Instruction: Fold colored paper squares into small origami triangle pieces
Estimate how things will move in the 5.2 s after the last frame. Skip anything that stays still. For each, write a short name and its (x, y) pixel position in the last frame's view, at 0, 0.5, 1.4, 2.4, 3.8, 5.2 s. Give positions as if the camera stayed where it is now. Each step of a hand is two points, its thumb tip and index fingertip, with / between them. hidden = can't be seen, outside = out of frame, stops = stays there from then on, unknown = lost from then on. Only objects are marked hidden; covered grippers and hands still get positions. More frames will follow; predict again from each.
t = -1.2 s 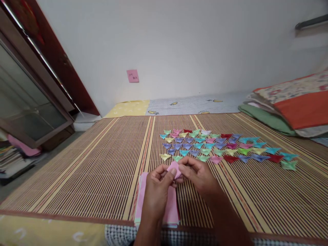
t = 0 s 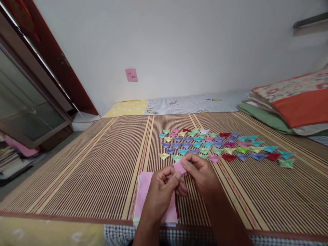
folded pink origami paper: (179, 167) (180, 170) (176, 169) (174, 175) (166, 166) (166, 166)
left hand: (183, 171)/(182, 184) (185, 174)/(180, 189) (177, 172)/(177, 189) (169, 172)/(174, 171) (166, 166)/(167, 168) (167, 166)/(162, 165)
right hand: (180, 159)/(182, 168) (178, 160)/(182, 169) (180, 162)/(176, 166) (174, 166)/(179, 169) (170, 166)/(169, 169) (168, 166)/(169, 167)

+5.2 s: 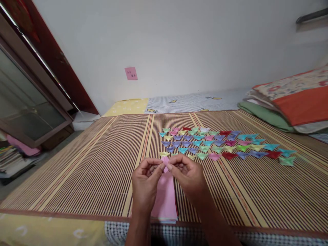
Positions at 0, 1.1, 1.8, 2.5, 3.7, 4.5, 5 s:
folded pink origami paper: (166, 164) (168, 166) (167, 165) (174, 172) (170, 168) (168, 163) (168, 161)
left hand: (166, 164)/(162, 163) (167, 164)/(166, 171) (165, 163)/(165, 168) (173, 168)/(170, 169) (167, 167)/(165, 166) (167, 169)/(166, 165) (167, 166)/(167, 163)
right hand: (167, 164)/(169, 165) (168, 166)/(170, 171) (172, 162)/(172, 170) (173, 164)/(175, 169) (175, 165)/(173, 164) (171, 167)/(171, 167) (171, 165)/(170, 168)

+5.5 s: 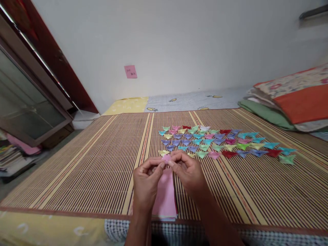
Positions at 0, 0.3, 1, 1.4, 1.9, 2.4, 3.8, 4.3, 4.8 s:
folded pink origami paper: (167, 159) (167, 160) (169, 160) (168, 161) (167, 160) (168, 161) (166, 166) (168, 165) (169, 166)
left hand: (166, 163)/(166, 162) (166, 163)/(165, 161) (165, 159)/(161, 153) (168, 160)/(169, 167) (169, 160)/(168, 166) stops

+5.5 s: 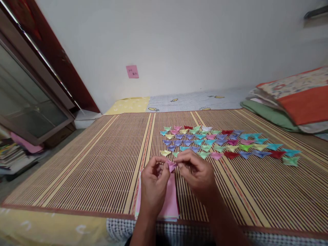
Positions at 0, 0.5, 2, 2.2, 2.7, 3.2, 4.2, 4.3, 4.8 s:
folded pink origami paper: (172, 166) (172, 168) (177, 170) (177, 170) (176, 173) (176, 172) (175, 171) (175, 170) (177, 173)
left hand: (171, 161)/(170, 163) (175, 163)/(173, 164) (174, 169)/(179, 170) (174, 170)/(178, 172) (173, 166)/(178, 172) (172, 170)/(175, 172) (173, 166)/(174, 171) (171, 165)/(172, 171) (171, 169)/(181, 173)
right hand: (179, 163)/(175, 165) (178, 163)/(176, 168) (182, 168)/(182, 175) stops

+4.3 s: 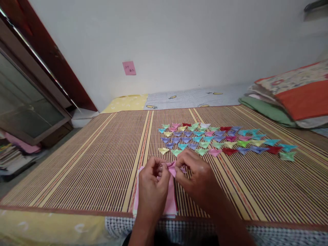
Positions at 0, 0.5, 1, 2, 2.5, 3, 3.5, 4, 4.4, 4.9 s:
left hand: (168, 163)/(169, 169) (168, 167)/(177, 170) (172, 171)/(175, 176) (174, 172)/(175, 177) (173, 168)/(175, 177) (174, 170)/(174, 179) (170, 169)/(175, 174) (172, 166)/(177, 169) (171, 166)/(175, 172) (169, 165)/(173, 169)
right hand: (179, 165)/(181, 173) (180, 167)/(180, 173) (177, 169)/(180, 175) (178, 169)/(180, 174) (179, 168)/(178, 172) (180, 168)/(180, 172) (186, 163)/(185, 167) (181, 164)/(183, 169) (180, 164)/(178, 171) (181, 164)/(176, 170)

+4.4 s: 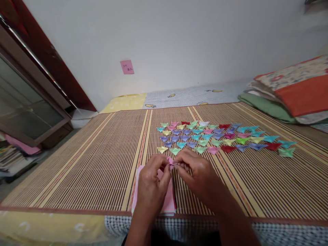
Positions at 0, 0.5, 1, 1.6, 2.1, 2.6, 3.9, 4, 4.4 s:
folded pink origami paper: (171, 164) (170, 162) (168, 162) (167, 161) (166, 164) (165, 164) (163, 165) stops
left hand: (169, 164)/(172, 171) (167, 164)/(170, 168) (164, 163)/(167, 168) (162, 164)/(161, 159) (161, 164)/(162, 162) (159, 161)/(161, 158) (161, 164)/(160, 154) (159, 162)/(159, 152) (163, 163)/(159, 151)

